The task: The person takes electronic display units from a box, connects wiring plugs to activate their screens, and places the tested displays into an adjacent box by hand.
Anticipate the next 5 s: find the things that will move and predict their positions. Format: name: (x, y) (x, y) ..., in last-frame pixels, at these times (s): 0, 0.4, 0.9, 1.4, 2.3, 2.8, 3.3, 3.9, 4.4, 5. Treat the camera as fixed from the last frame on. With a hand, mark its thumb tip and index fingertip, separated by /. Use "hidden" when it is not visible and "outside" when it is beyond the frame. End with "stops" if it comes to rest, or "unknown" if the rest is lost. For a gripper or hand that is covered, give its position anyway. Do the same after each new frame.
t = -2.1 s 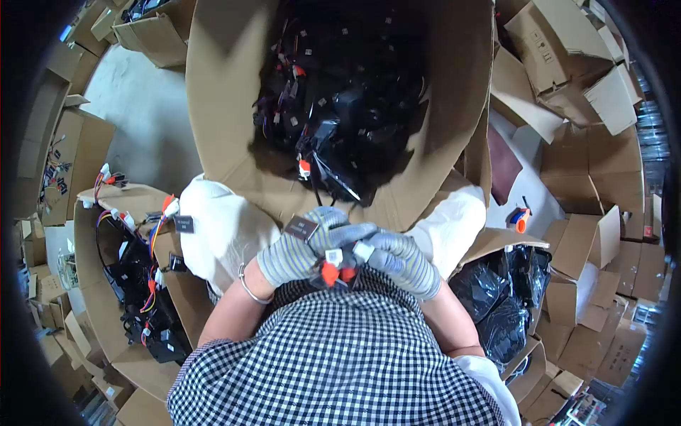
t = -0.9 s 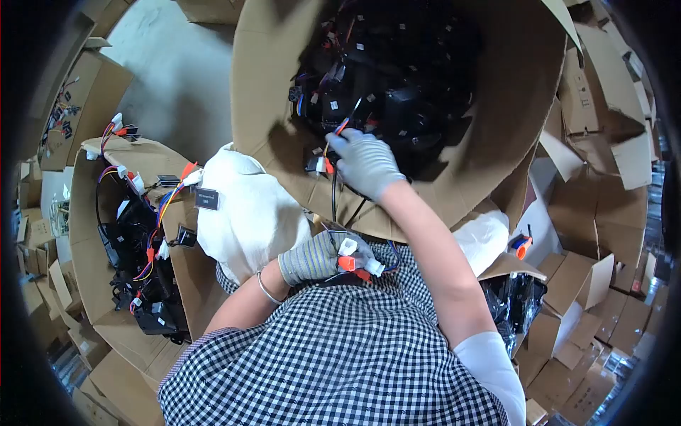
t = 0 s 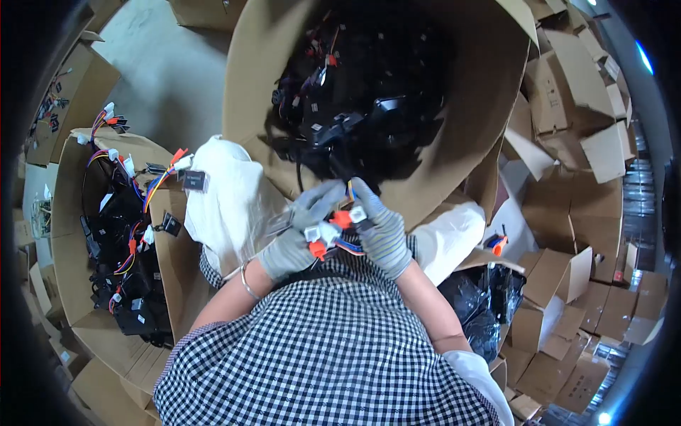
white test plug with colored wires: (355, 242) (354, 239) (363, 215) (350, 214) (351, 235) (332, 232) (346, 235) (328, 231) (341, 226) (347, 203)
black display unit with wiring: hidden (365, 181) (366, 181) (354, 172) (341, 171) (340, 174) (353, 168) (355, 164) (372, 183) (369, 181)
black display unit with wiring: (338, 130) (333, 146) (332, 144) (322, 137) (318, 114) (320, 139) (332, 136) (331, 130) (347, 145) (342, 151)
black display unit with wiring: hidden hidden hidden hidden hidden hidden (343, 92) (301, 113) (322, 129) (320, 129)
left hand: (342, 234)/(346, 197) (333, 225)/(340, 207) (333, 216)/(335, 198) (334, 224)/(338, 206) (342, 242)/(356, 222) (323, 240)/(334, 216) (331, 235)/(348, 220) (331, 219)/(330, 175) (338, 217)/(344, 194) (331, 209)/(334, 176)
right hand: (359, 214)/(361, 180) (362, 240)/(370, 207) (378, 219)/(356, 224) (362, 208)/(349, 227) (333, 131)/(329, 120) (359, 139)/(361, 135) (335, 56)/(331, 54) (332, 216)/(336, 179) (338, 240)/(337, 233) (362, 201)/(342, 216)

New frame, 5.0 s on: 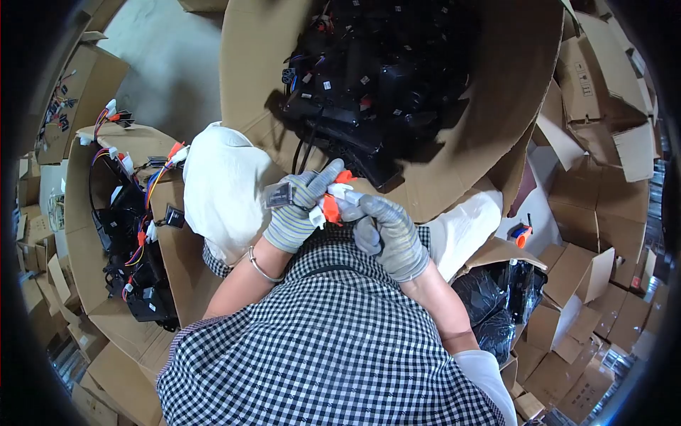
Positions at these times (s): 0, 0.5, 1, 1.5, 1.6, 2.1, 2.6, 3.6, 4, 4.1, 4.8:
white test plug with colored wires: (352, 197) (353, 211) (352, 236) (349, 248) (343, 251) (345, 220) (346, 193) (388, 207) (347, 185) (349, 187) (364, 226)
black display unit with wiring: (322, 112) (316, 112) (310, 113) (307, 124) (299, 119) (332, 134) hidden hidden hidden hidden hidden
black display unit with wiring: hidden hidden hidden hidden hidden hidden hidden (338, 113) (336, 111) (335, 112) (316, 101)
left hand: (337, 201)/(340, 164) (351, 233)/(349, 214) (342, 233)/(361, 226) (335, 260)/(351, 242) (330, 262)/(346, 245) (350, 219)/(356, 210) (338, 217)/(342, 201) (307, 183)/(327, 171) (324, 189)/(323, 163) (328, 195)/(327, 163) (346, 233)/(352, 215)
right hand: (369, 195)/(347, 211) (371, 202)/(359, 214) (314, 108)/(320, 96) (354, 142)/(348, 143) (368, 132)/(363, 128) (335, 67)/(326, 54) (346, 100)/(351, 97) (402, 209)/(380, 200) (366, 184)/(352, 176) (368, 184)/(358, 170) (342, 116)/(337, 99)

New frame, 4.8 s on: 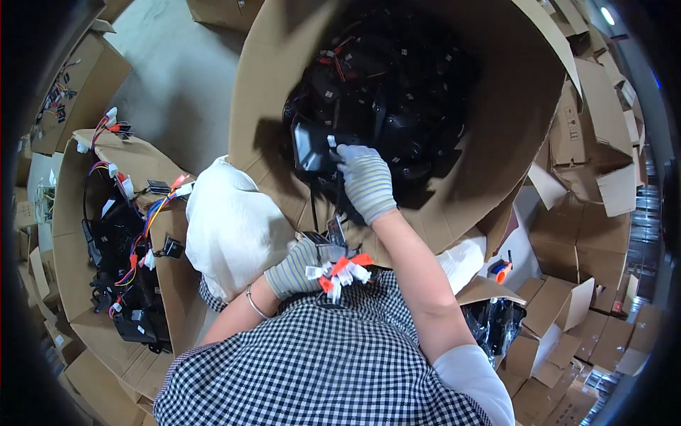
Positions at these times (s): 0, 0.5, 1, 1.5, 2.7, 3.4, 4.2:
white test plug with colored wires: (361, 274) (357, 268) (468, 143) (432, 134) (522, 208) (399, 268) (403, 247)
black display unit with wiring: (322, 148) (333, 177) (360, 170) (370, 158) (367, 173) hidden hidden
black display unit with wiring: hidden hidden hidden hidden (497, 152) (371, 226) (377, 195)
left hand: (344, 279)/(350, 263) (338, 268)/(341, 266) (332, 251)/(340, 246) (339, 250)/(345, 246) (346, 231)/(359, 228) (326, 213)/(335, 202) (267, 199)/(283, 187)
right hand: (346, 166)/(342, 149) (357, 215)/(350, 210) (460, 142)/(452, 143) (430, 132)/(423, 133) (512, 221)/(493, 210) (402, 287)/(378, 290) (408, 262)/(379, 254)

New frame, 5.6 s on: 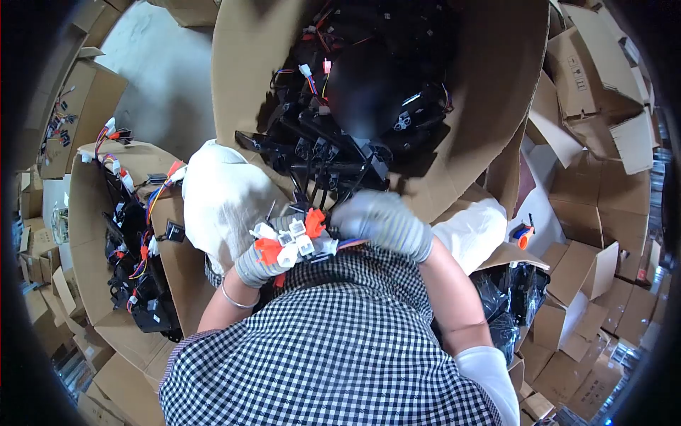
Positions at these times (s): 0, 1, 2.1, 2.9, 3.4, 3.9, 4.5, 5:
white test plug with colored wires: (328, 247) (342, 219) (370, 121) (365, 167) (351, 192) (334, 221) (328, 252) (320, 243)
black display unit with wiring: hidden hidden hidden (336, 166) (365, 182) (358, 176) (349, 171) (350, 166)
left hand: (285, 224)/(309, 226) (284, 211)/(301, 164) (112, 273)/(118, 269) (318, 197)/(319, 175) (301, 193)/(319, 180) (322, 231)/(318, 201) (318, 263)/(314, 241) (316, 251)/(315, 233)
right hand: (353, 217)/(349, 207) (380, 277)/(361, 261) (379, 130)/(375, 133) (379, 176)/(380, 174) (322, 245)/(317, 231) (351, 221)/(343, 230) (332, 252)/(328, 258) (324, 244)/(321, 252)

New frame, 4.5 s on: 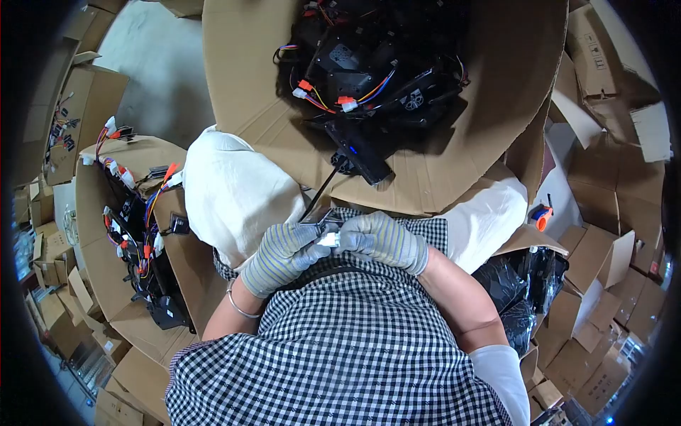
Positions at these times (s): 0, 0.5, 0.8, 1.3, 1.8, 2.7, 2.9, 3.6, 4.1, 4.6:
white test plug with colored wires: (338, 240) (329, 230) (340, 128) (353, 157) (349, 210) (350, 230) (349, 228) (358, 159) (342, 220) (349, 212)
black display unit with wiring: hidden hidden hidden (396, 124) (383, 172) (390, 164) (390, 160) (387, 161) (385, 161) (392, 160)
black display unit with wiring: hidden hidden hidden hidden hidden hidden hidden (412, 75) (397, 124) (391, 123)
left hand: (328, 252)/(324, 228) (325, 240)/(325, 220) (307, 228)/(313, 205) (293, 176)/(317, 168) (283, 183)/(296, 166) (332, 230)/(331, 226) (332, 228)/(331, 223) (318, 204)/(323, 188) (322, 205)/(318, 194) (333, 223)/(340, 206)
right hand: (342, 240)/(339, 246) (334, 232)/(331, 241) (347, 141)/(351, 143) (355, 166)/(364, 167) (357, 211)/(351, 214) (352, 229)/(352, 231) (352, 229)/(352, 230) (368, 164)/(373, 165) (357, 221)/(356, 225) (361, 215)/(360, 225)

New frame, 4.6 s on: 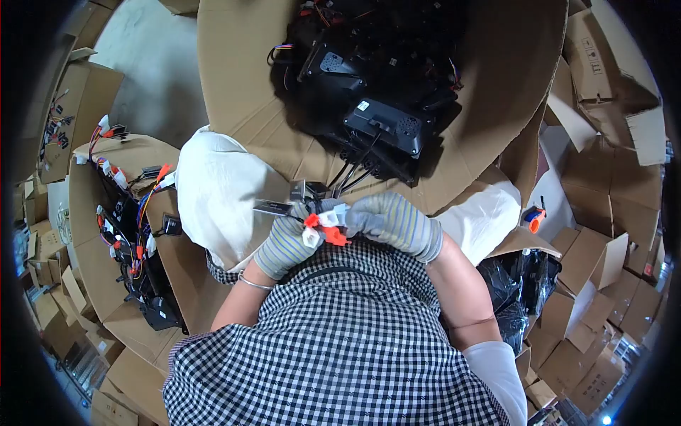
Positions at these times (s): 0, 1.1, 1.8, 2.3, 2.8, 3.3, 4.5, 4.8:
white test plug with colored wires: (342, 215) (345, 251) (307, 215) (323, 207) (342, 236) (357, 207) (345, 212) (355, 229)
black display unit with wiring: (385, 126) (361, 120) (339, 120) (334, 116) (324, 127) (315, 129) (321, 133) (321, 137)
black display unit with wiring: hidden hidden (409, 101) (416, 103) (408, 128) (402, 134) (397, 131) (391, 120)
left hand: (325, 225)/(333, 208) (341, 260)/(346, 237) (310, 224)/(310, 220) (321, 213)/(330, 200) (335, 213)/(346, 194) (334, 219)/(333, 177) (337, 227)/(347, 210) (351, 255)/(356, 221)
right hand: (353, 218)/(352, 228) (374, 118)/(376, 110) (445, 55)/(453, 57) (353, 209)/(350, 196) (362, 252)/(356, 237) (379, 212)/(361, 235) (388, 175)/(387, 168) (392, 133)/(414, 113)

